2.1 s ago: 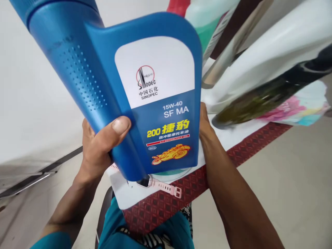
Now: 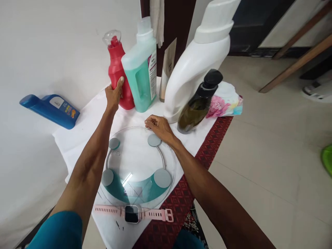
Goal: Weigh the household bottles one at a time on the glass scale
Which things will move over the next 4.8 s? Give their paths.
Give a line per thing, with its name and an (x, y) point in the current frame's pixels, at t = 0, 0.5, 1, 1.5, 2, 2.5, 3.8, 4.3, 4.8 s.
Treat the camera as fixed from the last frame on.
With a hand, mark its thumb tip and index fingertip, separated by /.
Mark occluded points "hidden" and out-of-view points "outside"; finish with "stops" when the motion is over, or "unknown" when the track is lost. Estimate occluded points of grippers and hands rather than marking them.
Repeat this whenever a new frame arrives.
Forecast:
red detergent bottle: (118, 75) (93, 89) (96, 131) (106, 138) (120, 132) (120, 132) (50, 111) (64, 106) (54, 96)
left hand: (125, 74)/(117, 88) (88, 87)/(89, 107) (91, 149)/(71, 169) (92, 165)/(84, 178) (77, 153)/(85, 164) (86, 153)/(89, 165) (34, 112)/(46, 137) (51, 104)/(59, 117) (93, 89)/(90, 93)

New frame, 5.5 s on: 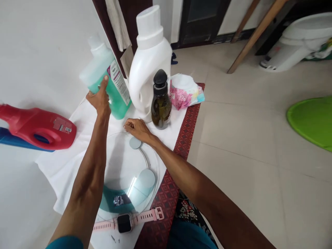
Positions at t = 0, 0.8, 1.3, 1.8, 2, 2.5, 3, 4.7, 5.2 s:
translucent green cleaner bottle: (108, 82) (64, 142) (67, 151) (77, 134) (77, 134) (77, 134) (88, 145) hidden (58, 136)
left hand: (101, 75)/(101, 89) (50, 169)/(42, 187) (41, 190)/(54, 198) (75, 167)/(79, 178) (76, 168)/(79, 179) (77, 169)/(78, 180) (36, 188)/(66, 193) unknown
right hand: (124, 126)/(126, 129) (124, 127)/(125, 131) (124, 128)/(126, 131) (122, 127)/(127, 131) (122, 127)/(129, 130) (122, 127)/(128, 130) (121, 129)/(125, 132) (127, 140)/(126, 135) (149, 115)/(167, 96)

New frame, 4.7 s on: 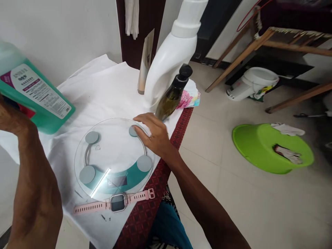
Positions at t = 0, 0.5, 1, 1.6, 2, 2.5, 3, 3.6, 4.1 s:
dark olive pump bottle: (171, 97) (173, 97) (174, 109) (108, 129) (105, 130) (105, 130) (105, 130) (83, 94) (70, 82)
right hand: (135, 123)/(135, 119) (156, 105)/(177, 91) (143, 121)/(171, 99) (93, 153)/(103, 123) (138, 117)/(139, 119) (138, 120)/(143, 125) (128, 131)/(136, 119) (76, 115)/(87, 95) (63, 98)/(71, 84)

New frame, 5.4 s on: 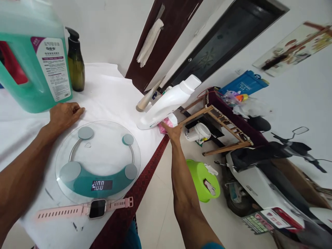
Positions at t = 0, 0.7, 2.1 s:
pink floral tissue pack: hidden (163, 146) (116, 144)
left hand: (82, 109)/(79, 113) (82, 111)/(81, 114) (89, 107)/(85, 111)

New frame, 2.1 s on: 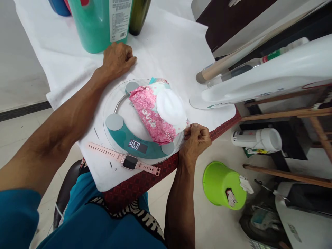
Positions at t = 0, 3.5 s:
white laundry disinfectant jug: (265, 76) (220, 94)
left hand: (143, 53)/(133, 61) (136, 58)/(133, 55)
right hand: (195, 120)/(191, 129) (226, 95)/(241, 96)

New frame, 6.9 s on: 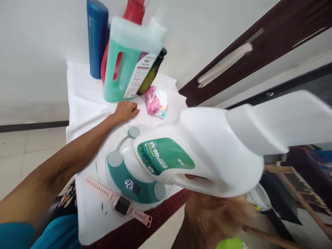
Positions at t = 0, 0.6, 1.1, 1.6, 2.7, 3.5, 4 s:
white laundry disinfectant jug: (207, 149) (213, 122) (167, 79) (162, 83) stops
clear plastic drink bottle: (219, 127) (219, 127) (219, 127) (219, 127) (218, 144) (173, 158) (183, 152)
left hand: (137, 111)/(134, 114) (135, 101)/(133, 107) (130, 87)/(122, 101) (136, 94)/(125, 104) (133, 93)/(127, 105) (133, 93)/(127, 103) (134, 92)/(129, 105)
right hand: (218, 177)/(202, 171) (230, 134)/(219, 160) (183, 75)/(176, 96) (199, 86)/(174, 100) (235, 128)/(233, 137) (198, 158)/(188, 140) (193, 161)/(185, 171)

